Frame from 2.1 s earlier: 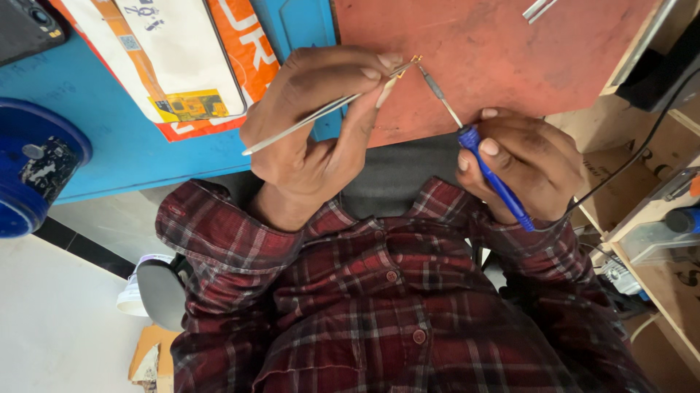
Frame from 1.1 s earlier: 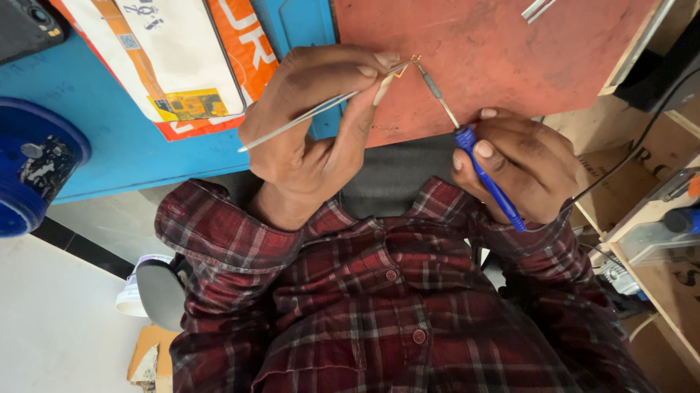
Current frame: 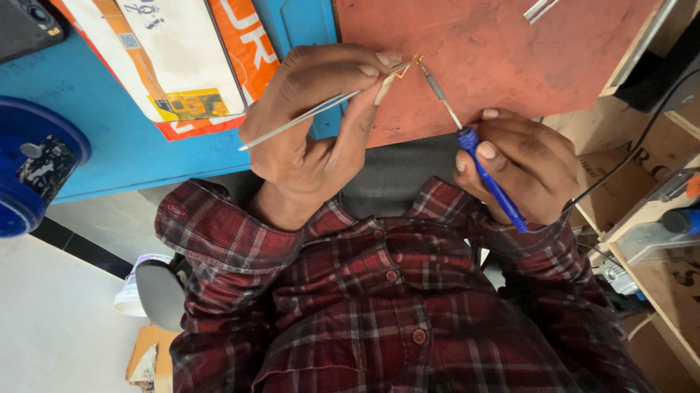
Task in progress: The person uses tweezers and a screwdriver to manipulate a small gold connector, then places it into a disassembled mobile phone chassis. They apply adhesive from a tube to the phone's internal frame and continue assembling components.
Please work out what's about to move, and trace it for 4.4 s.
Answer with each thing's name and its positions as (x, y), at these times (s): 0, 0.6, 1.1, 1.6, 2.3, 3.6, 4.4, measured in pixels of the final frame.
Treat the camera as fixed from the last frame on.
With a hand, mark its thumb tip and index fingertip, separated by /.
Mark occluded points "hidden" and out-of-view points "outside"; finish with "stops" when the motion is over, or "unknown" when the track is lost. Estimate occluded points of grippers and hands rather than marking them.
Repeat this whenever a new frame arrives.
metal tweezers: (325, 106) (323, 107) (325, 107) (328, 112) (322, 116) (393, 96) hidden
blue-handled soldering iron: (470, 143) (471, 143) (472, 143) (513, 133) (523, 126) (549, 124) (611, 114)
small gold flex connector: (410, 64) (409, 65) (410, 65) (413, 65) (415, 66) (419, 67) (424, 70)
left hand: (389, 76)/(364, 72) (389, 78)/(364, 73) (389, 76)/(364, 72) (388, 77)/(367, 74) (380, 82)/(357, 79) (408, 86)/(395, 76) (399, 77)/(415, 59)
right hand: (452, 151)/(477, 140) (456, 154)/(480, 140) (455, 153)/(479, 141) (502, 133)/(523, 122) (507, 124)/(538, 105) (536, 119)/(562, 103) (610, 158)/(604, 139)

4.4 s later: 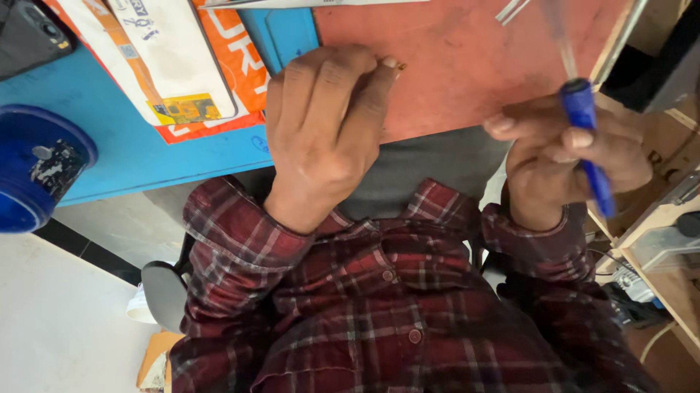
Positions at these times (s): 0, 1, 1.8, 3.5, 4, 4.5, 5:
blue-handled soldering iron: (579, 104) (603, 113) (611, 118) hidden outside hidden hidden
small gold flex connector: (400, 68) (456, 170) (461, 175) (423, 117) (413, 99) (421, 101) (433, 97)
left hand: (379, 75)/(389, 56) (435, 168)/(443, 166) (442, 179)/(454, 168) (399, 124)/(402, 114) (385, 100)/(388, 94) (392, 104)/(392, 96) (406, 100)/(407, 90)
right hand: (582, 146)/(573, 127) (523, 202)/(523, 176) (528, 211)/(532, 189) outside outside outside outside

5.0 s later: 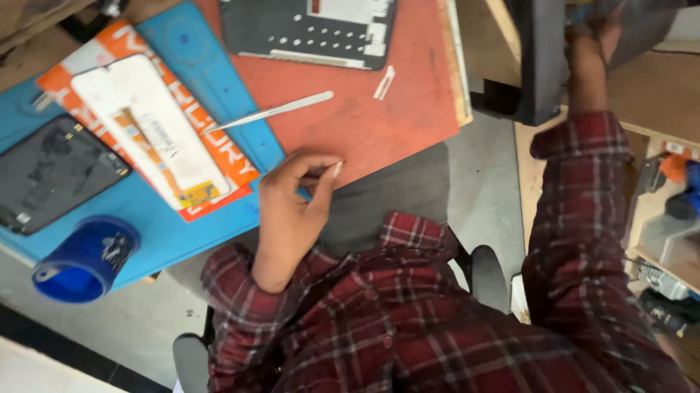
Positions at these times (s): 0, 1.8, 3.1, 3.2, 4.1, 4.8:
small gold flex connector: (342, 163) (252, 74) stops
phone chassis frame: (308, 24) (385, 148) (295, 210) (295, 209) (300, 205) (305, 205)
green and copper circuit board: hidden (354, 115) (284, 185) (283, 183) (281, 187) (294, 200)
right hand: (574, 21)/outside (429, 136)/(438, 146) (324, 162)/(320, 159) (319, 169)/(315, 164) (313, 167)/(311, 163) (303, 174)/(309, 171)

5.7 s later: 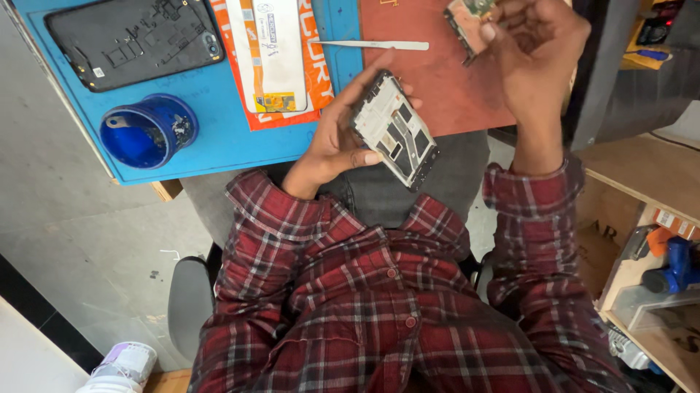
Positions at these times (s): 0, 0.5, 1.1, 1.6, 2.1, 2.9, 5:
small gold flex connector: (388, 3) (388, 3) hidden hidden (448, 352) (433, 75) (434, 76)
phone chassis frame: (395, 129) (395, 121) (394, 123) (395, 122) (399, 124) (400, 123) (383, 145)
green and copper circuit board: (470, 24) hidden hidden (474, 5) stops
left hand: (384, 160)/(387, 61) (383, 154)/(376, 63) (385, 158)/(375, 69) (386, 159)/(377, 69) (390, 160)/(375, 73) (390, 159)/(373, 74) (357, 140)/(382, 75)
right hand: (484, 26)/(494, 17) (450, 20)/outside (410, 10)/(409, 6) (430, 147)/(424, 135) (470, 323)/(442, 303) (452, 80)/(440, 65) unknown

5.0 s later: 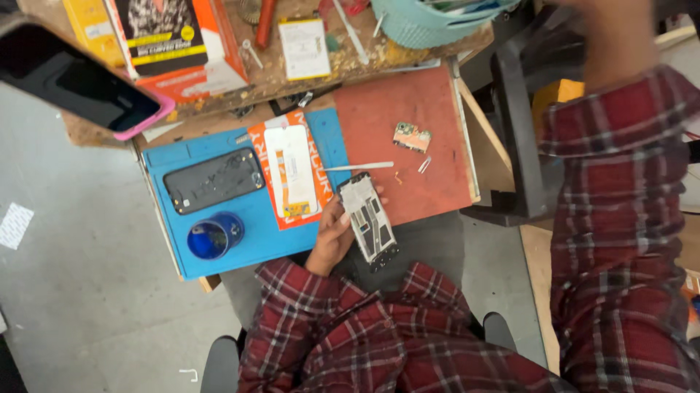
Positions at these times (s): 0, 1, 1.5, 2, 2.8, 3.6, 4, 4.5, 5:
small gold flex connector: (398, 177) (398, 177) (398, 177) (398, 177) (405, 172) (398, 204) (386, 209) stops
phone chassis frame: (369, 221) (367, 221) (363, 223) (364, 216) (365, 194) (396, 182) (398, 183) (395, 186) (402, 187)
left hand: (349, 216)/(364, 179) (344, 213)/(366, 180) (336, 208)/(369, 184) (340, 210)/(355, 169) (353, 212)/(334, 167) (376, 186)/(364, 166) (358, 187)/(350, 170) (361, 204)/(357, 190) (371, 205)/(364, 205)

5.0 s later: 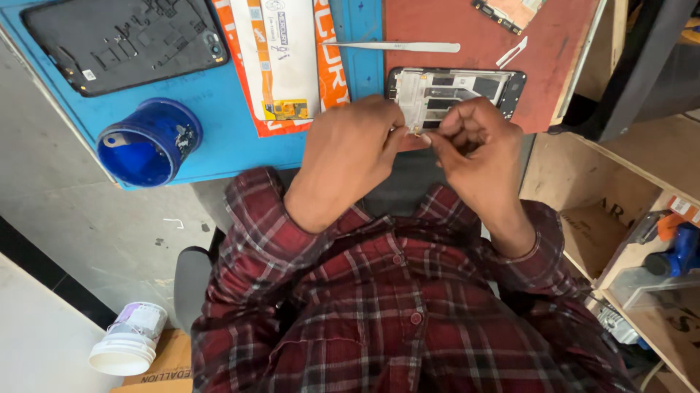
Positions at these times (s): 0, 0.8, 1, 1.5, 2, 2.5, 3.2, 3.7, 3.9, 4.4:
phone chassis frame: (455, 98) (455, 98) (455, 98) (455, 98) (455, 98) (455, 98) (455, 98) (450, 105) (452, 108) (444, 76)
left hand: (401, 130)/(390, 129) (417, 131)/(397, 114) (411, 119)/(399, 108) (423, 138)/(400, 99) (406, 99)/(400, 88) (386, 140)/(394, 127) (374, 179)/(387, 133) (378, 175)/(390, 134) (391, 171)/(395, 135) (418, 100)/(369, 19)
right hand: (429, 133)/(447, 128) (429, 128)/(454, 107) (429, 128)/(454, 107) (428, 127)/(445, 107) (432, 118)/(433, 111) (424, 122)/(429, 112) (421, 125)/(427, 117) (464, 100)/(470, 79) (478, 83)/(483, 84) (477, 97)/(485, 100)

